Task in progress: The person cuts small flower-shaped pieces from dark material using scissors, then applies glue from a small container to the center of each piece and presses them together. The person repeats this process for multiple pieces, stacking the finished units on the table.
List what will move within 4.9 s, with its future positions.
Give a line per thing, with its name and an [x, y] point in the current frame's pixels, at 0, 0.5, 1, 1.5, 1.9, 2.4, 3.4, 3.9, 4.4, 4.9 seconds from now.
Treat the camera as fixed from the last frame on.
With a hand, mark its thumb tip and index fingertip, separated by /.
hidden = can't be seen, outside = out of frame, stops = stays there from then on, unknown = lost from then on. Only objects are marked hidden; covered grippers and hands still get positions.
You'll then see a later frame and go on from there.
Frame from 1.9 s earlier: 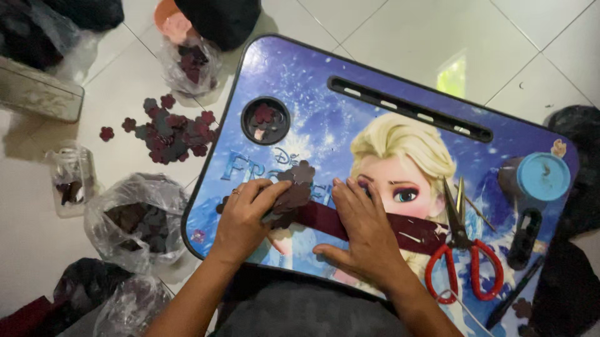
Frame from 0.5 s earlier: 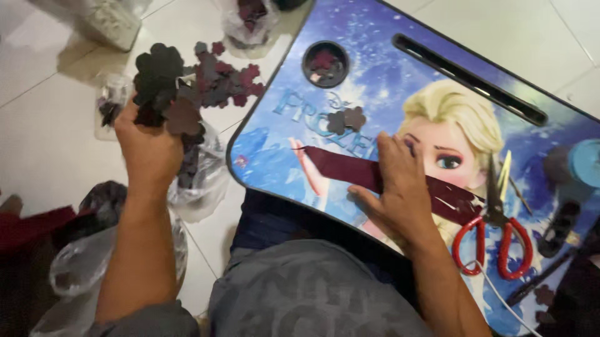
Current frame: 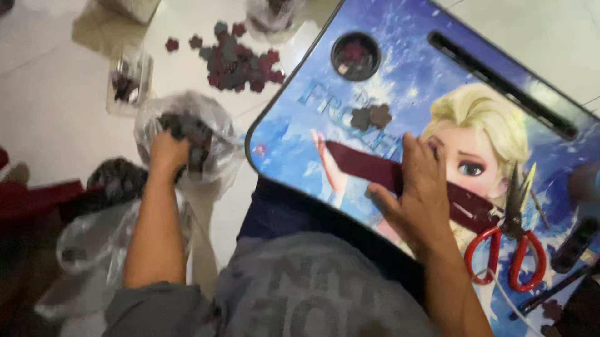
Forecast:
small stack of dark flower cutouts: [370, 117] [370, 117] [358, 139] [347, 161] [338, 178] [276, 150] [154, 93] [146, 118] hidden hidden
clear plastic bag of large dark cutouts: [187, 142] [187, 142] [187, 142] [187, 142] [187, 142] [187, 142] [187, 142] [187, 142] [178, 134] [182, 136]
left hand: [195, 126]/[181, 122] [206, 109]/[130, 94] [188, 101]/[172, 102] [320, 165]/[333, 153] [342, 154]/[353, 174] [380, 185]/[391, 189] [133, 67]/[146, 50] [105, 77]/[138, 88] [230, 95]/[178, 83] [167, 133]/[149, 105]
right hand: [368, 188]/[410, 133] [378, 172]/[423, 123] [355, 132]/[354, 99] [343, 181]/[369, 143] [462, 245]/[535, 246] [474, 272]/[539, 271] outside unknown

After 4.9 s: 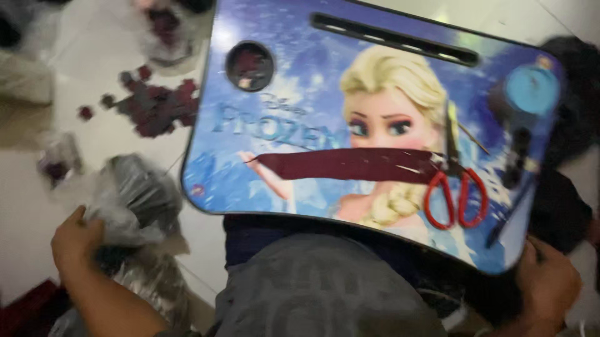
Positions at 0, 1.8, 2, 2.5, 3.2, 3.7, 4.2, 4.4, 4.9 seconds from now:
red-handled scissors: [454, 172] [454, 172] [454, 172] [454, 172] [447, 173] [511, 232] hidden hidden hidden
long maroon strip of material: [347, 164] [347, 164] [347, 164] [347, 164] [347, 164] [347, 164] [347, 164] [347, 164] [335, 165]
clear plastic bag of large dark cutouts: [133, 198] [121, 191] stops
pile of small maroon and grey flower cutouts: [157, 105] [143, 94] [139, 93] [146, 99] stops
left hand: [118, 202]/[89, 182] [219, 88]/[210, 59] [198, 86]/[191, 63] [197, 39]/[194, 30] [261, 69]/[265, 44] [262, 65]/[264, 38] [279, 89]/[289, 70] [305, 136]/[316, 115] [400, 197]/[413, 158]
right hand: [528, 239]/[534, 237] [478, 194]/[503, 191] [480, 200]/[507, 197] [483, 219]/[516, 214] [412, 207]/[465, 174] [481, 246]/[550, 243] [465, 218]/[514, 214] [457, 220]/[493, 208] [520, 216]/[569, 203]

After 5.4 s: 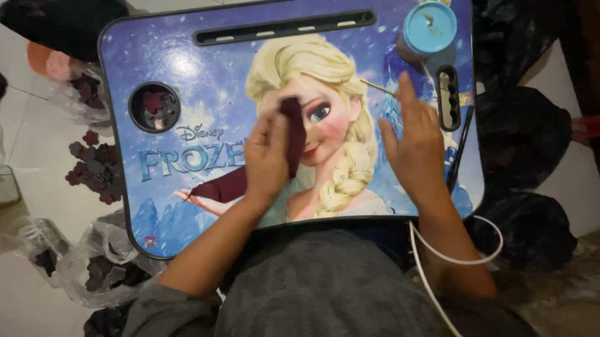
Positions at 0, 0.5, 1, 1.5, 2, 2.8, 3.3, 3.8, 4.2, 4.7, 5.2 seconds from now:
long maroon strip of material: [277, 161] [292, 160] stops
left hand: [287, 121]/[298, 116] [295, 160]/[283, 125] [280, 170]/[258, 137] [261, 130]/[249, 100] [290, 69]/[280, 35] [212, 144]/[182, 104] [313, 202]/[299, 158] [315, 200]/[300, 158] [324, 199]/[311, 156] [306, 186]/[287, 153] [300, 145]/[287, 95]
right hand: [380, 126]/[405, 78] [383, 107]/[395, 66] [303, 147]/[303, 98] [373, 148]/[390, 107] [374, 147]/[379, 117] [391, 136]/[396, 104] [393, 201]/[402, 170] [391, 204]/[401, 175] [387, 165]/[409, 129] [117, 89]/[65, 15] [326, 97]/[359, 42]

